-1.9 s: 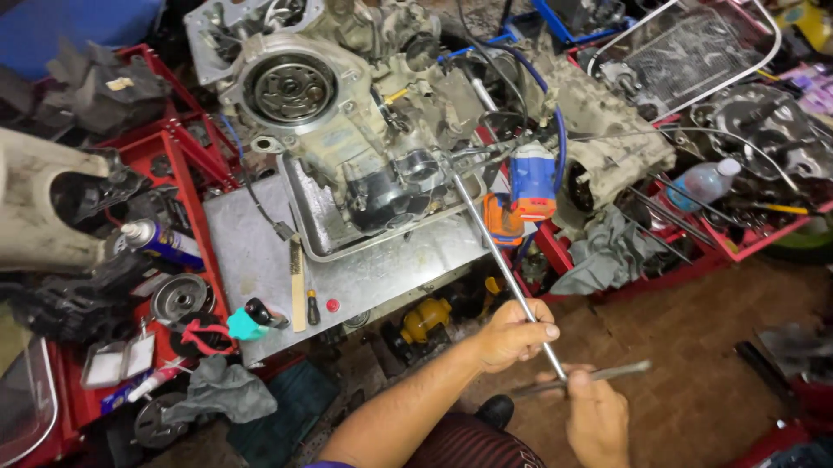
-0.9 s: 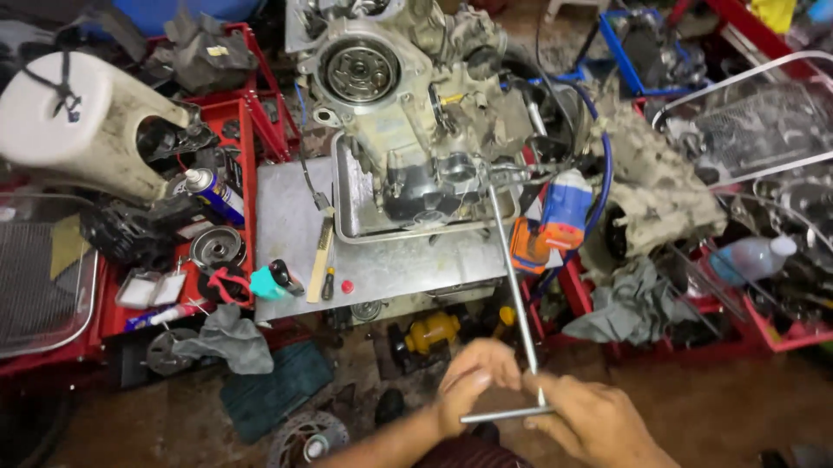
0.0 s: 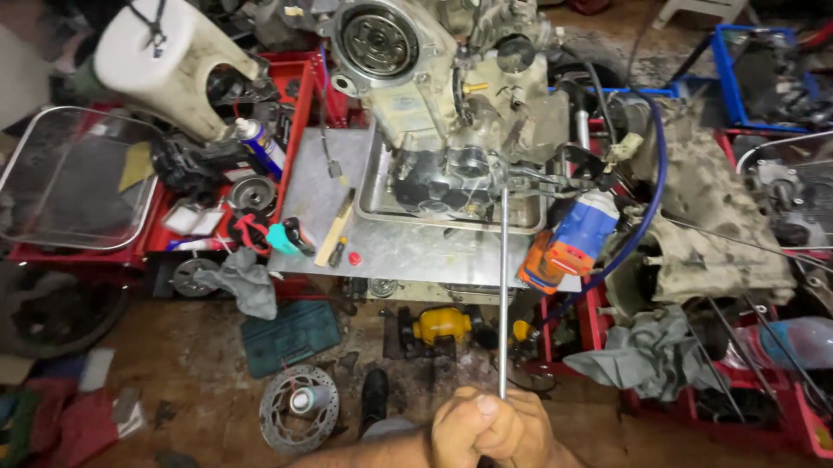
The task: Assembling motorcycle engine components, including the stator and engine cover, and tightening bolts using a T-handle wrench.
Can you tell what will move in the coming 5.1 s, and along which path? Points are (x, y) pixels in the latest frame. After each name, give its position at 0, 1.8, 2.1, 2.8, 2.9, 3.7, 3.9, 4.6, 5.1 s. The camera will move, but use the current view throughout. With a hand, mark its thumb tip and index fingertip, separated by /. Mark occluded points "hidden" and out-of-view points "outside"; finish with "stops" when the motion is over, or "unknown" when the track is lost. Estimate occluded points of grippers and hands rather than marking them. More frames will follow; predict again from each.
steel T-handle wrench: (504, 306) (453, 311) (452, 307) (444, 302) (438, 299) (438, 290) (431, 294) (405, 320) (404, 303)
left hand: (496, 404)/(474, 444) (456, 391)/(452, 384) (456, 377)/(454, 369) (450, 353)/(448, 348) (442, 345)/(451, 342) (438, 361)/(438, 320) (418, 358)/(439, 316) (377, 339)/(398, 341) (403, 381)/(391, 376)

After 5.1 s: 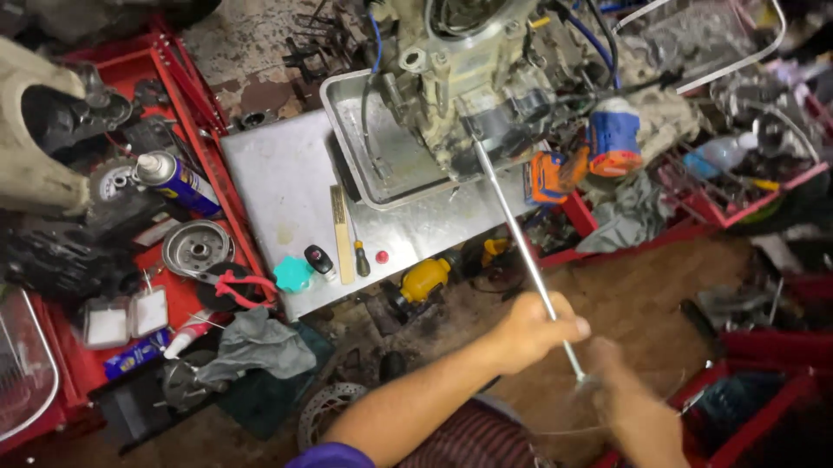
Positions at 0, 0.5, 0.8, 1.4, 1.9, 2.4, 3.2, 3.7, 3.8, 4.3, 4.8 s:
steel T-handle wrench: (531, 266) (531, 266) (527, 268) (532, 262) (500, 256) (519, 279) (480, 280) (490, 276) (484, 274) (485, 277) (468, 266)
left hand: (586, 329)/(568, 332) (574, 308)/(556, 303) (568, 302)/(550, 298) (523, 333)/(539, 295) (658, 357)/(628, 391) (520, 277)/(525, 291) (497, 295)/(500, 300) (484, 324)/(487, 328) (467, 357)/(488, 362) (526, 370)/(523, 395) (535, 333)/(533, 360)
right hand: (594, 397)/(600, 342) (564, 446)/(564, 424) (584, 400)/(593, 397) (559, 368)/(558, 330) (492, 372)/(485, 364) (538, 366)/(521, 339) (495, 355)/(527, 364) (511, 355)/(527, 321) (503, 354)/(521, 344) (497, 388)/(516, 350) (508, 373)/(493, 332)

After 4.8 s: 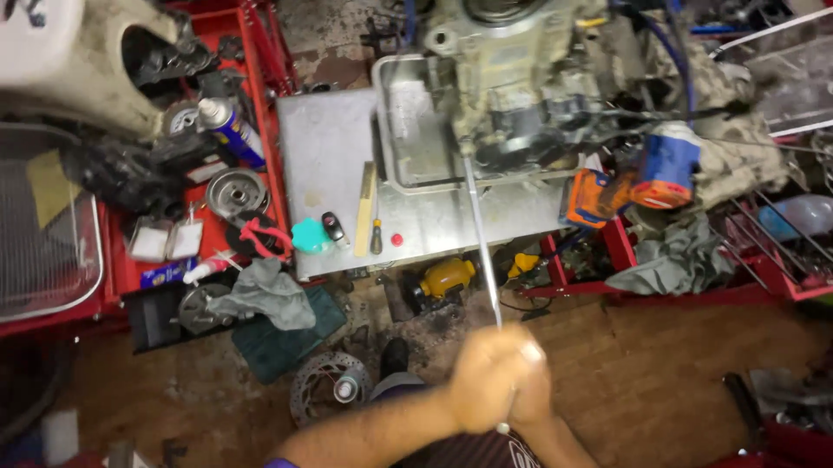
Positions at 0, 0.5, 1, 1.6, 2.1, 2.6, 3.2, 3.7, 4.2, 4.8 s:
steel T-handle wrench: (487, 266) (510, 287) (530, 275) (510, 274) (512, 286) (510, 274) (511, 274) (511, 275) (515, 276) (530, 283)
left hand: (535, 351)/(527, 377) (509, 269)/(497, 236) (546, 347)/(540, 354) (544, 341)/(528, 342) (545, 345)/(529, 346) (539, 323)/(526, 322) (536, 320)/(527, 319) (561, 352)/(559, 379) (651, 353)/(613, 370) (539, 269)/(539, 242)
right hand: (502, 386)/(500, 342) (508, 374)/(527, 343) (554, 361)/(548, 347) (580, 391)/(620, 367) (486, 324)/(515, 308) (534, 413)/(544, 390) (505, 373)/(524, 340) (518, 350)/(517, 319) (498, 364)/(497, 344) (531, 360)/(538, 324)

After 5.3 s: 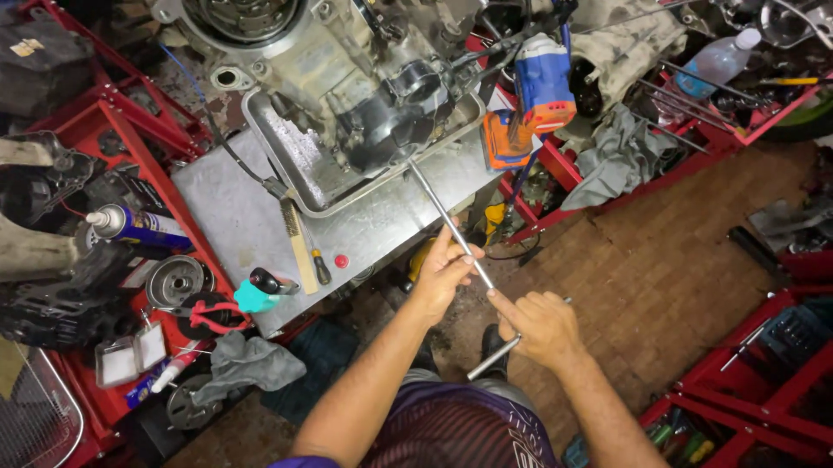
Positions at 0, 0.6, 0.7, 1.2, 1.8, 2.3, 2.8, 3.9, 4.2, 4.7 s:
steel T-handle wrench: (465, 247) (472, 239) (470, 249) (460, 249) (459, 250) (464, 256) (472, 249) (499, 253) (497, 242) (500, 228)
left hand: (472, 259)/(453, 220) (525, 304)/(526, 291) (522, 306)/(517, 306) (499, 275)/(498, 298) (497, 285)/(487, 285) (490, 281)/(480, 278) (492, 280)/(490, 287) (506, 259)/(502, 273) (510, 252)/(504, 266) (554, 281)/(548, 287)
right hand: (503, 313)/(489, 293) (539, 296)/(509, 308) (506, 333)/(494, 343) (545, 382)/(540, 361) (551, 355)/(548, 334) (538, 334)/(560, 335) (544, 321)/(553, 330) (554, 345)/(552, 325) (553, 343)/(552, 319) (548, 325)/(548, 346)

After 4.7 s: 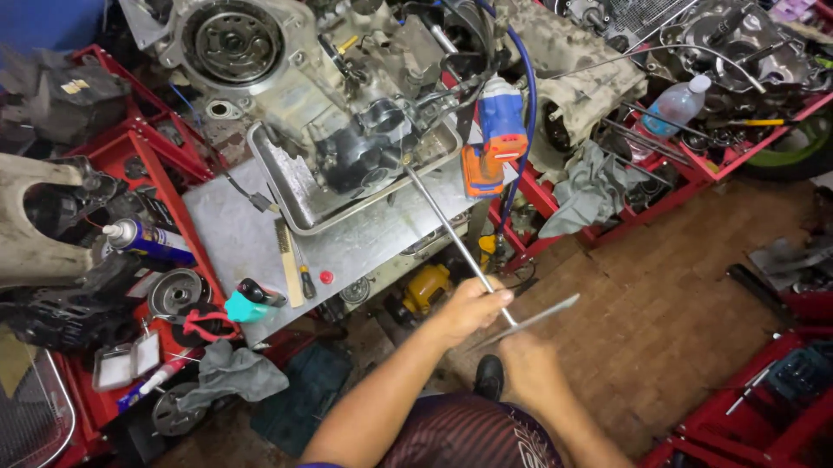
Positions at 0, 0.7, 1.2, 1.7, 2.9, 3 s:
steel T-handle wrench: (462, 248) (451, 257) (453, 252) (456, 249) (511, 280) (537, 308)
left hand: (511, 298)/(505, 303) (487, 288)/(476, 289) (486, 280)/(478, 281) (474, 285)/(485, 268) (547, 328)/(550, 315) (528, 339)/(527, 319)
right hand: (507, 341)/(508, 361) (551, 389)/(548, 376) (557, 332)/(554, 312) (507, 320)/(514, 313) (560, 350)/(540, 339) (582, 358)/(568, 355)

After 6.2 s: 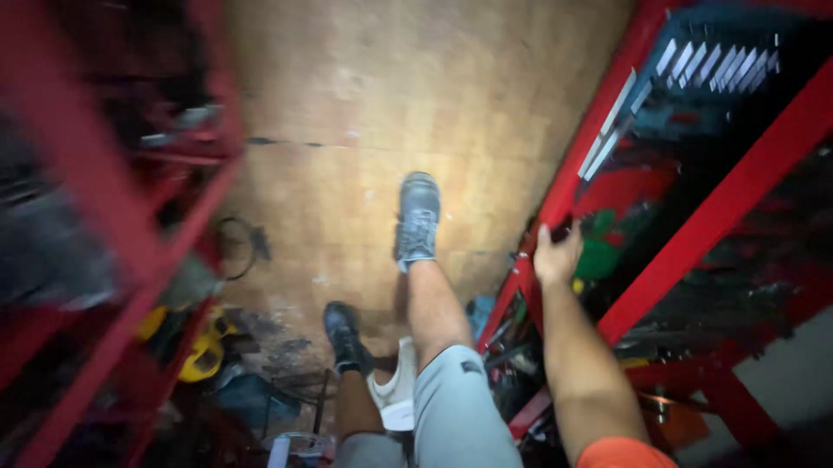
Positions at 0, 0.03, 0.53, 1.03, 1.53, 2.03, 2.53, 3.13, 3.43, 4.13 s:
small white plastic stool: (396, 394) (396, 394) outside outside outside outside outside outside outside hidden

